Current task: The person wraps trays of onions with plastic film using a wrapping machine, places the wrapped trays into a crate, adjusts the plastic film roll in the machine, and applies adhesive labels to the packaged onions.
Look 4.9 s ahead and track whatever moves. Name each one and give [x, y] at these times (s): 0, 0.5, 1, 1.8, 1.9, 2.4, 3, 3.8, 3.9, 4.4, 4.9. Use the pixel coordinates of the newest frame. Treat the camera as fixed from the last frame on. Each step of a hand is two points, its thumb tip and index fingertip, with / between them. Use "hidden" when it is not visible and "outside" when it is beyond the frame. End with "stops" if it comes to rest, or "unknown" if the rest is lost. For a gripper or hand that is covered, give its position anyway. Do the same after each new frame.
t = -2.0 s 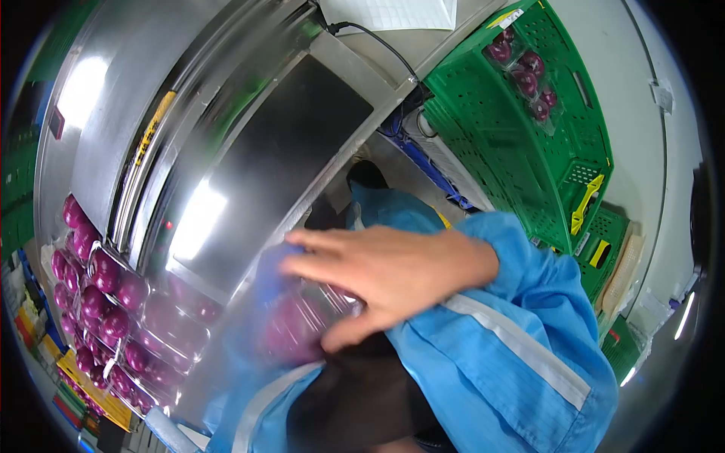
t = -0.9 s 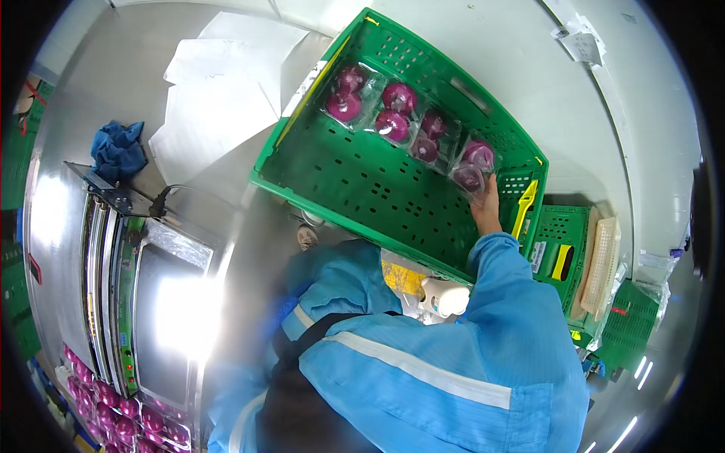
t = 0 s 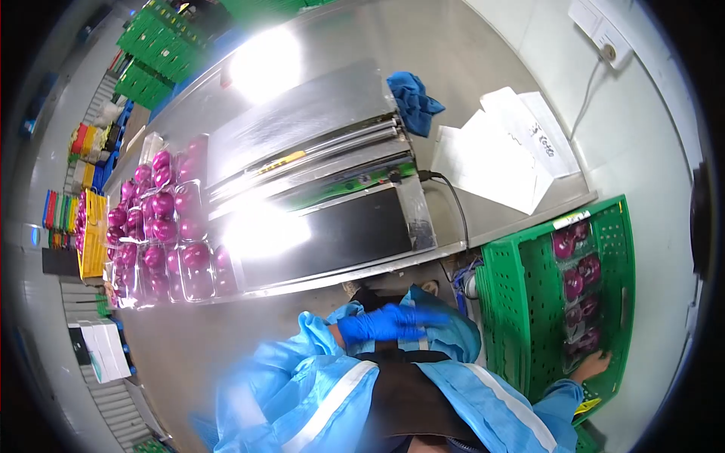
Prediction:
steel wrapping machine lid: [297, 122] [297, 122] [297, 122] [298, 126] [291, 125] [279, 73] stops
yellow plastic film roll: hidden hidden hidden hidden hidden [294, 120] [314, 126] [321, 134] [321, 135] [316, 137] [318, 141]
left hand: [424, 332]/[439, 320] [333, 310]/[346, 299] [216, 206]/[205, 186] [206, 190]/[208, 188] [200, 188]/[205, 189] [201, 174]/[196, 166] [264, 149]/[261, 136] [254, 148]/[257, 143] [254, 148]/[258, 144] [241, 142]/[243, 142] [244, 143]/[249, 136]
right hand: [602, 349]/[610, 351] [309, 167]/[298, 150] [385, 130]/[383, 118] [390, 115]/[399, 108] [387, 111]/[396, 110] [356, 14]/[368, 24] [357, 95]/[355, 86] [356, 91]/[363, 105] [354, 94]/[358, 106] [340, 97]/[357, 97] [317, 104]/[322, 109]

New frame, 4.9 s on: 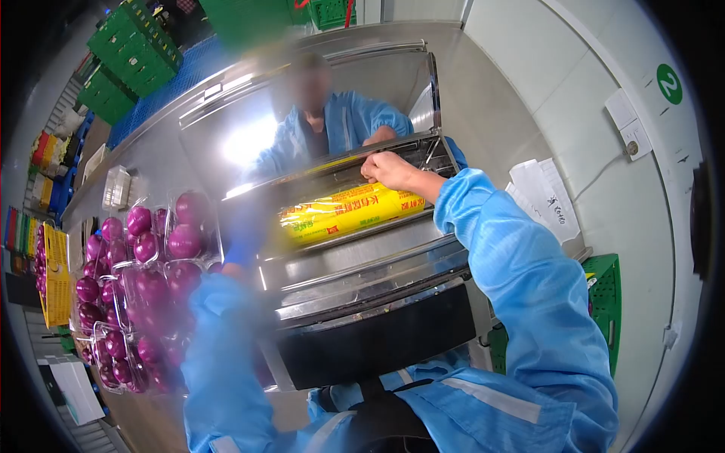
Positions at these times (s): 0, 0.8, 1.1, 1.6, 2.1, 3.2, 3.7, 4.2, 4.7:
yellow plastic film roll: [349, 212] [348, 210] [335, 218] [338, 219] [338, 219] hidden hidden hidden hidden
scrap of clear plastic film: hidden [319, 177] [340, 242] [370, 341] [348, 392] hidden hidden hidden hidden
left hand: [261, 213]/[266, 204] [288, 222]/[288, 214] [280, 260]/[283, 246] [324, 364]/[329, 348] [347, 392]/[344, 375] [280, 397]/[287, 395] [243, 392]/[254, 378] [124, 391]/[127, 390] [119, 388]/[122, 389]
right hand: [361, 174]/[363, 178] [358, 164]/[363, 159] [399, 208]/[400, 202] [424, 337]/[424, 333] [334, 172]/[328, 151] [315, 340]/[303, 338] [263, 397]/[250, 397] [126, 363]/[122, 355] [104, 331]/[102, 328]

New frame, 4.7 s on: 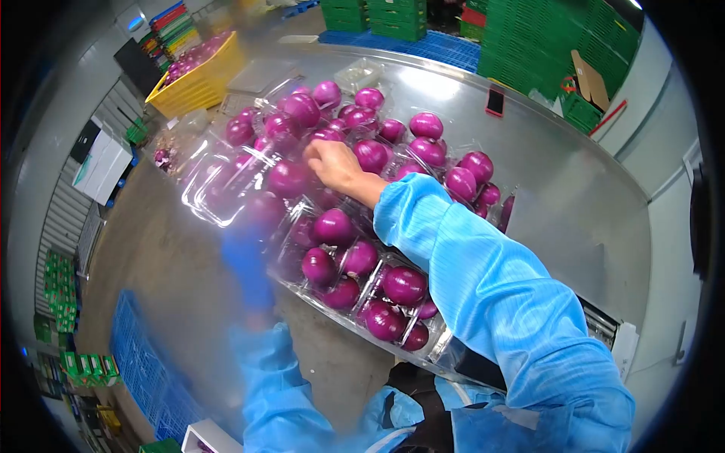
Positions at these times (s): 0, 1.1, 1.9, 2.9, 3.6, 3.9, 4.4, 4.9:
clear tray of two red onions: [278, 193] [591, 276] [572, 266] [517, 408] [542, 444] [560, 448] outside outside
left hand: [248, 222]/[250, 228] [528, 272]/[562, 260] [566, 224]/[558, 201] [467, 358]/[461, 368] [563, 409]/[561, 398] [575, 433]/[568, 433] [579, 438]/[560, 451] [561, 447]/[547, 451]
right hand: [313, 161]/[308, 156] [618, 320]/[622, 306] [608, 260]/[607, 259] [567, 395]/[562, 406] [534, 419]/[525, 419] [538, 418]/[528, 411] unknown

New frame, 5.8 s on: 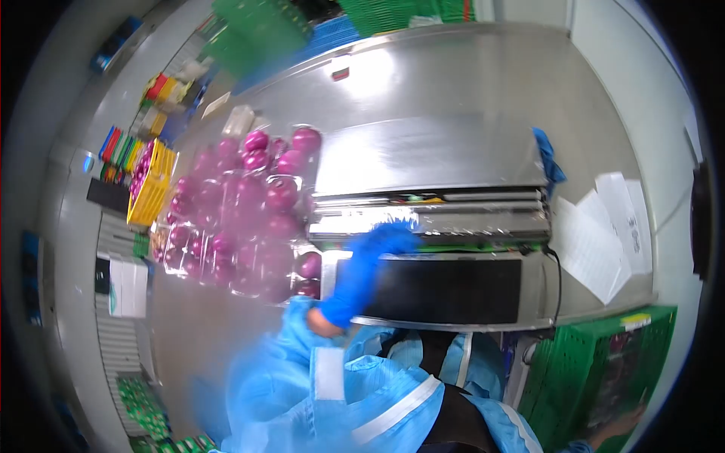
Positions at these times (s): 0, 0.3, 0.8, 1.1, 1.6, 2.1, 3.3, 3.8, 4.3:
clear tray of two red onions: hidden [178, 196] [184, 194] [183, 194] [301, 167] [419, 156] [403, 198] [412, 286] [413, 286]
left hand: [402, 247]/[413, 233] [183, 227]/[177, 225] [166, 203]/[169, 206] [162, 207]/[166, 205] [266, 157]/[282, 154] [367, 159]/[372, 147] [340, 206]/[331, 234] [350, 283]/[355, 270] [326, 257]/[331, 266]

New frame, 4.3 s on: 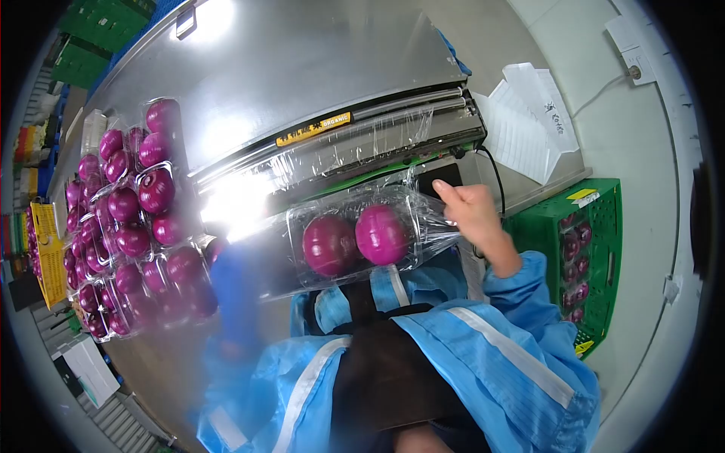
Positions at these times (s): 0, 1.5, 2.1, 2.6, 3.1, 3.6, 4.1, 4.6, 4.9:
clear tray of two red onions: [356, 240] [371, 360] [381, 379] [444, 347] [597, 242] [552, 241] hidden hidden hidden
left hand: [235, 248]/[245, 254] [342, 315]/[350, 303] [403, 341]/[424, 286] [450, 307]/[460, 281] [489, 258]/[480, 254] [487, 227]/[484, 226] [399, 237]/[407, 219] [115, 245]/[111, 248] [109, 244]/[109, 248]
right hand: [438, 185]/[448, 214] [358, 311]/[368, 307] [372, 313]/[363, 314] [422, 351]/[396, 298] [612, 257]/[597, 245] [557, 234]/[543, 227] [535, 248]/[540, 249] [520, 100]/[515, 87] [146, 180]/[142, 170]

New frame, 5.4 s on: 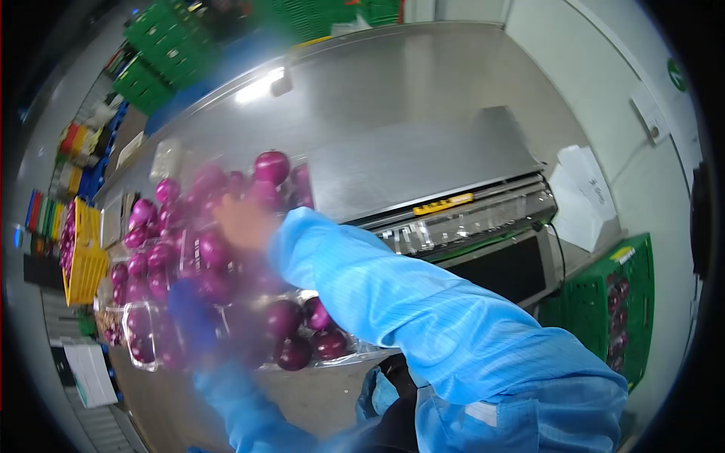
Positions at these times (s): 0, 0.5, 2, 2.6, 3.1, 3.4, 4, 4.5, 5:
clear tray of two red onions: [213, 266] [394, 174] [445, 161] [445, 161] [447, 160] [489, 247] [470, 323] [456, 355] [490, 401]
left hand: [184, 283]/[186, 281] [352, 152]/[353, 148] [392, 240]/[393, 220] [412, 241]/[412, 231] [402, 142]/[387, 131] [414, 242]/[416, 263] [384, 329]/[388, 320] [437, 337]/[437, 345] [535, 366]/[540, 324]
right hand: [226, 224]/[223, 216] [446, 147]/[449, 150] [540, 166]/[532, 169] [556, 201]/[551, 200] [470, 132]/[474, 132] [527, 194]/[530, 211] [536, 257]/[542, 270] [481, 327]/[475, 329] [492, 370]/[478, 377]

